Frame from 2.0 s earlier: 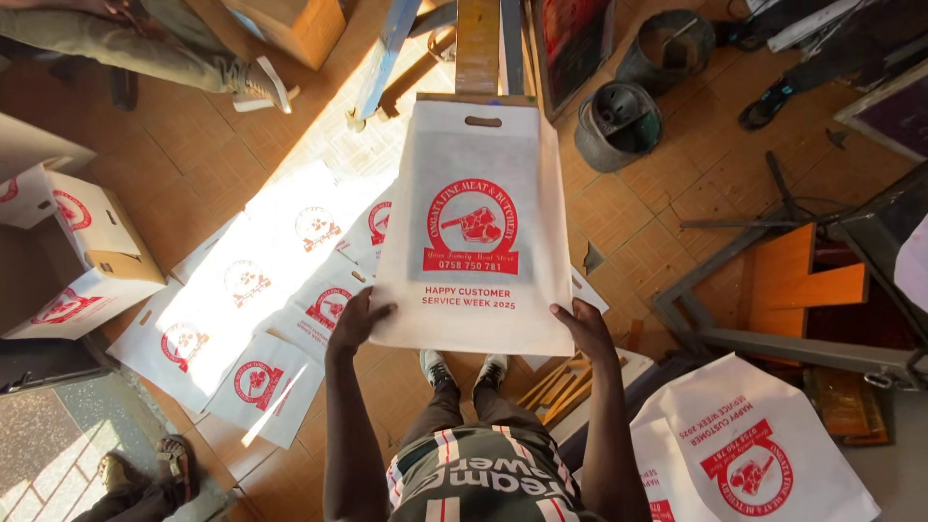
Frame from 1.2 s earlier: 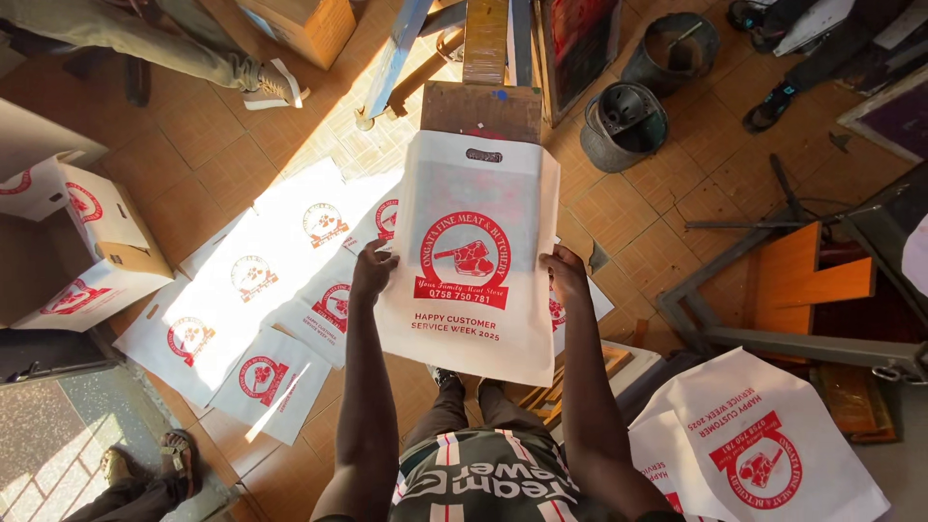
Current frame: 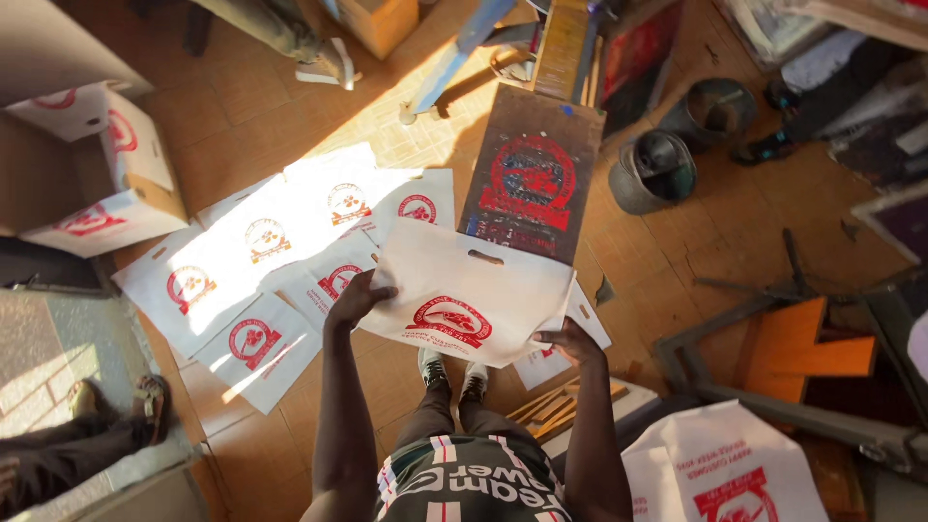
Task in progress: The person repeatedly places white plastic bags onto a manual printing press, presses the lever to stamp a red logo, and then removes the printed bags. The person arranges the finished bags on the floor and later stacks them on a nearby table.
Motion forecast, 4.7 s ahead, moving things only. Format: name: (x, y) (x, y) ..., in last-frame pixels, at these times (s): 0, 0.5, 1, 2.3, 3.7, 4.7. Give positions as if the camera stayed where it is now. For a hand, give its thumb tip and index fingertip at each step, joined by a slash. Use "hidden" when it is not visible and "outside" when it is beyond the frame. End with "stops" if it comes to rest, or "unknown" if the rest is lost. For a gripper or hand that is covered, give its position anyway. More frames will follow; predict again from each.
white bag with red logo: (464, 297) (408, 340) (210, 410) outside hidden hidden
left hand: (400, 292)/(397, 283) (328, 363)/(327, 360) (154, 484)/(148, 477) (107, 470)/(125, 479) (468, 247)/(453, 217) (487, 201)/(460, 187)
right hand: (527, 334)/(527, 307) (476, 337)/(470, 306) (245, 354)/(252, 341) (80, 370)/(83, 368) (566, 273)/(578, 264) (545, 236)/(568, 248)

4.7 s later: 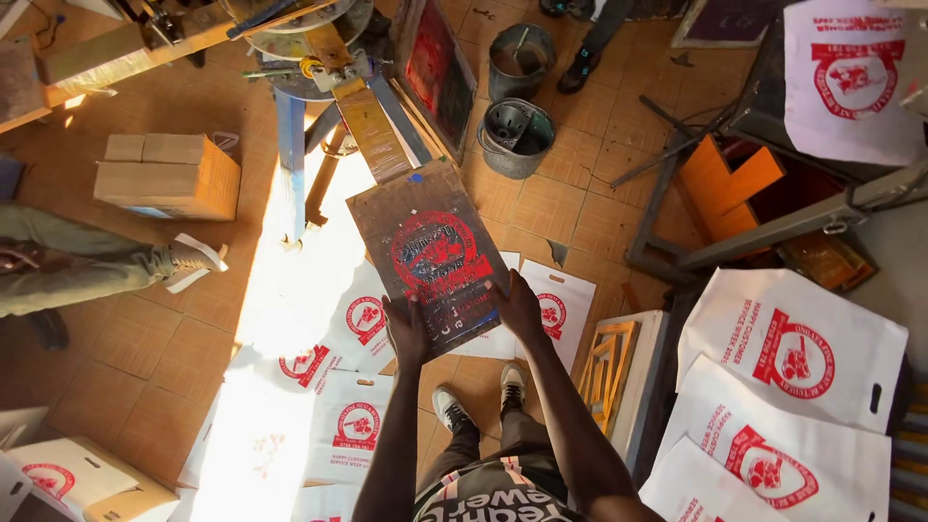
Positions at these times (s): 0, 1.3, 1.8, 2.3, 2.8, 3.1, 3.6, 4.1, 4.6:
white bag with red logo: (706, 496) (706, 496) (706, 496) (706, 496) (706, 496) (706, 496) (706, 496) outside outside
ink-stained wooden press platen: (431, 258) (445, 250) (443, 313) hidden hidden hidden hidden hidden hidden
left hand: (417, 295)/(386, 297) (459, 337)/(430, 314) (608, 399)/(615, 389) (652, 511)/(661, 495) outside outside outside (622, 517)/(618, 508) outside
right hand: (483, 284)/(507, 272) (508, 326)/(528, 308) (597, 404)/(609, 394) (650, 521)/outside outside outside outside outside outside

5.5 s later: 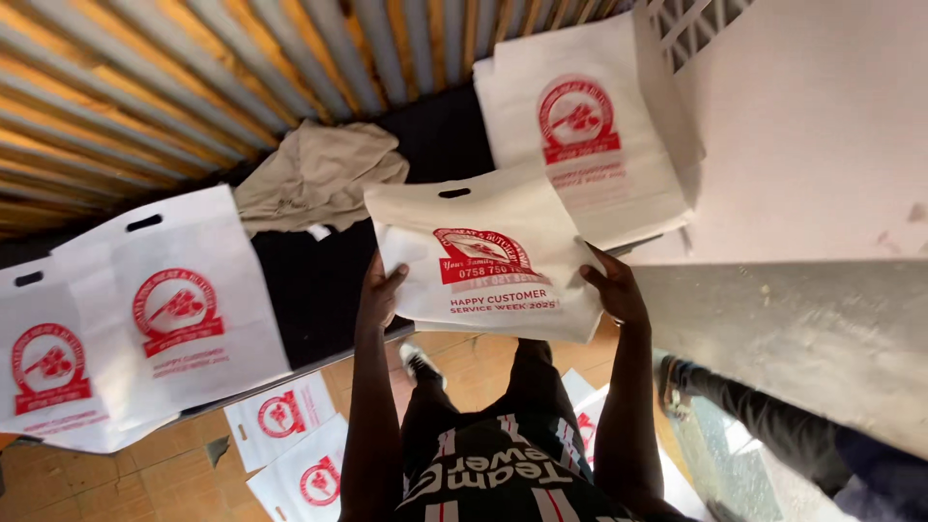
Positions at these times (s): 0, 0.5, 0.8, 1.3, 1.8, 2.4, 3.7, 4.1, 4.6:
white bag with red logo: (483, 254) (571, 152) (565, 173) (555, 167) (563, 150) stops
white bag with red logo: (177, 309) (177, 309) (177, 309) (177, 309) (177, 309) (177, 309) (177, 309) (186, 306) (197, 314)
left hand: (408, 264)/(393, 231) (511, 207)/(478, 185) (525, 227)/(502, 219) (503, 221)/(483, 204) (517, 222)/(490, 200) (549, 234)/(554, 189) (306, 378)/(291, 372) (285, 369)/(267, 381) (316, 357)/(323, 361)
right hand: (576, 269)/(579, 243) (660, 181)/(673, 174) (652, 198)/(663, 187) (641, 197)/(651, 187) (635, 186)/(654, 164) (575, 202)/(580, 169) (312, 371)/(311, 355) (287, 351)/(305, 331) (311, 338)/(320, 336)

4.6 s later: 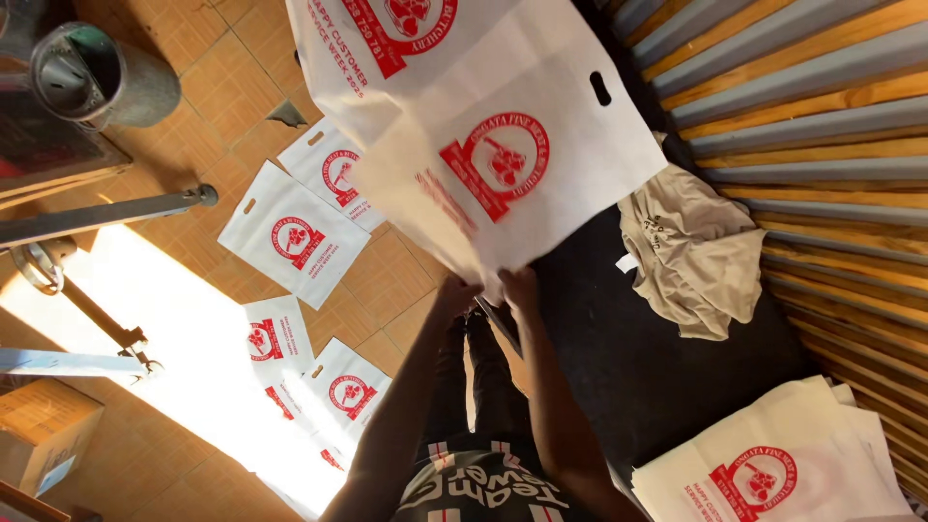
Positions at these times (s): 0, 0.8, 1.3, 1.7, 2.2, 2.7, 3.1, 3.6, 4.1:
white bag with red logo: (508, 157) (517, 235) (505, 229) (516, 236) (527, 297) (691, 418) (753, 519) (763, 484) (755, 478)
left hand: (483, 286)/(478, 289) (422, 272)/(403, 248) (423, 267)/(412, 236) (447, 236)/(424, 218) (483, 281)/(470, 255) (618, 359)/(618, 343) (718, 456)/(720, 442) (724, 445)/(694, 410) (694, 451)/(704, 421)
right hand: (499, 270)/(502, 276) (563, 286)/(600, 276) (508, 300)/(530, 272) (570, 266)/(612, 272) (586, 332)/(611, 318) (738, 496)/(764, 491) outside outside outside

